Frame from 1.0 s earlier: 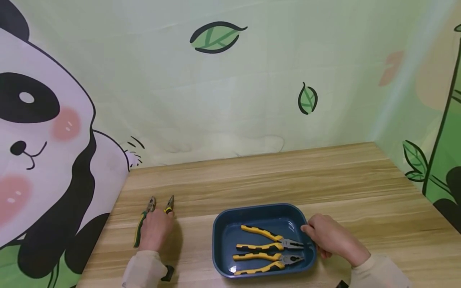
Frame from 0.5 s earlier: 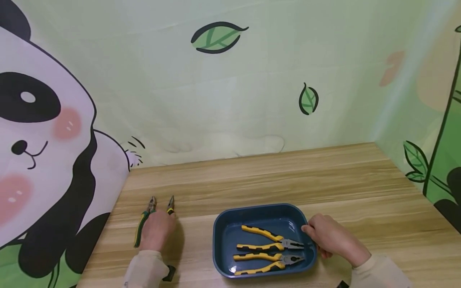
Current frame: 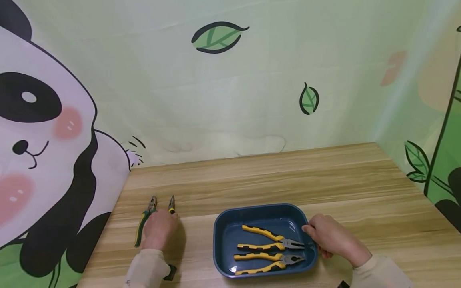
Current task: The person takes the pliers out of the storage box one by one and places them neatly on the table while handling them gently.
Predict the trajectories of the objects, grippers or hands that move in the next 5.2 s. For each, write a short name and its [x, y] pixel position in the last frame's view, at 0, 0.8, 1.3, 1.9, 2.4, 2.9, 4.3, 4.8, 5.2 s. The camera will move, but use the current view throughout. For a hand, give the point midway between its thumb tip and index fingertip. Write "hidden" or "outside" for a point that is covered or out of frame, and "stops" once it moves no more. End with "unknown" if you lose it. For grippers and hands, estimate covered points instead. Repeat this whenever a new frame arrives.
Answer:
yellow and black needle-nose pliers: [171, 214] [175, 215] [174, 215] [175, 216] [176, 216] [175, 217] [176, 222] stops
left hand: [174, 215] [178, 217] [178, 217] [179, 217] [178, 218] [177, 218] [168, 193] [165, 180] [160, 174]

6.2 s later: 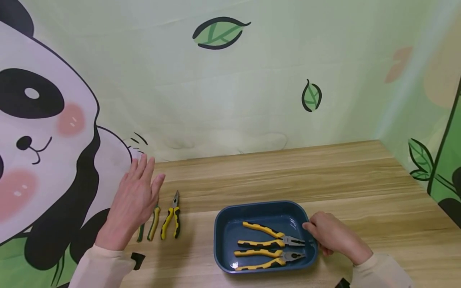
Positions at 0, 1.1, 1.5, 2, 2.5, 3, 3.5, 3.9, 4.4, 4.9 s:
left hand: [162, 165] [184, 167] [195, 170] [212, 175] [230, 180] [244, 187] [256, 199] [263, 208] [265, 214] [263, 223]

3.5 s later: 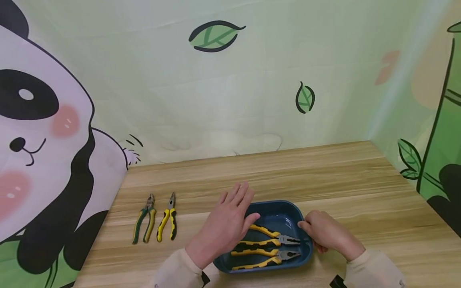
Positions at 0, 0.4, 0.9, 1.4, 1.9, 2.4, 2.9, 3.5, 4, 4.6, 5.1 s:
yellow and black combination pliers: [270, 238] [270, 238] [270, 238] [270, 238] [270, 238] [270, 237] [268, 237] [265, 234] [266, 234] [266, 233] [263, 225]
left hand: [252, 198] [259, 207] [261, 213] [259, 223] [258, 229] [257, 230] [254, 230] [251, 229] [252, 230] [253, 228] [254, 224]

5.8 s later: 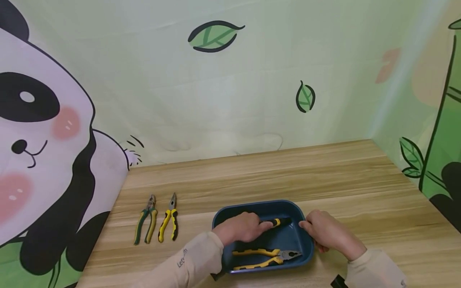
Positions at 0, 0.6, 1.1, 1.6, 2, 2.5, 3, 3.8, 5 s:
yellow and black combination pliers: [264, 225] [264, 228] [262, 228] [261, 223] [262, 219] [263, 210] [264, 202] [260, 186] [248, 185]
left hand: [260, 223] [259, 227] [256, 227] [258, 224] [256, 221] [260, 212] [263, 203] [257, 191] [247, 182]

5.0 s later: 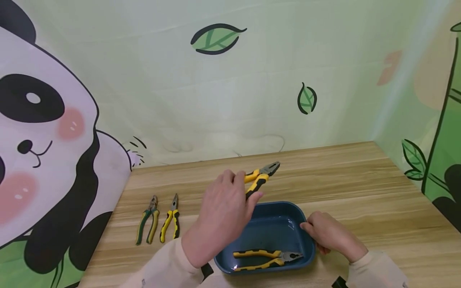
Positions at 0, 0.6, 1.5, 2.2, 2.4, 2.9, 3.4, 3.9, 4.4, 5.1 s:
yellow and black combination pliers: [249, 186] [246, 189] [219, 186] [201, 185] [196, 186] [182, 186] [170, 184] [165, 182] [165, 182] [171, 186]
left hand: [249, 183] [245, 188] [219, 185] [203, 184] [198, 184] [185, 184] [175, 183] [168, 181] [168, 181] [174, 183]

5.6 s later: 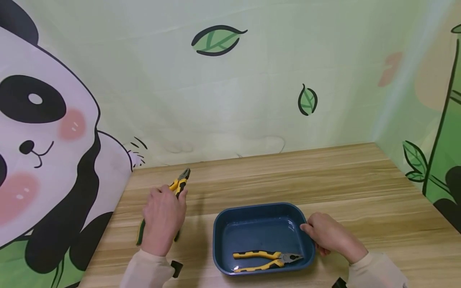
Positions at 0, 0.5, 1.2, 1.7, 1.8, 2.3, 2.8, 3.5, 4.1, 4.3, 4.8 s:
yellow and black combination pliers: [175, 191] [179, 196] [182, 205] [184, 208] [184, 208] [185, 208] [186, 209] [187, 209] [189, 211] stops
left hand: [178, 190] [182, 195] [186, 201] [187, 204] [188, 204] [188, 205] [188, 205] [190, 205] [189, 208] [190, 209] [194, 212]

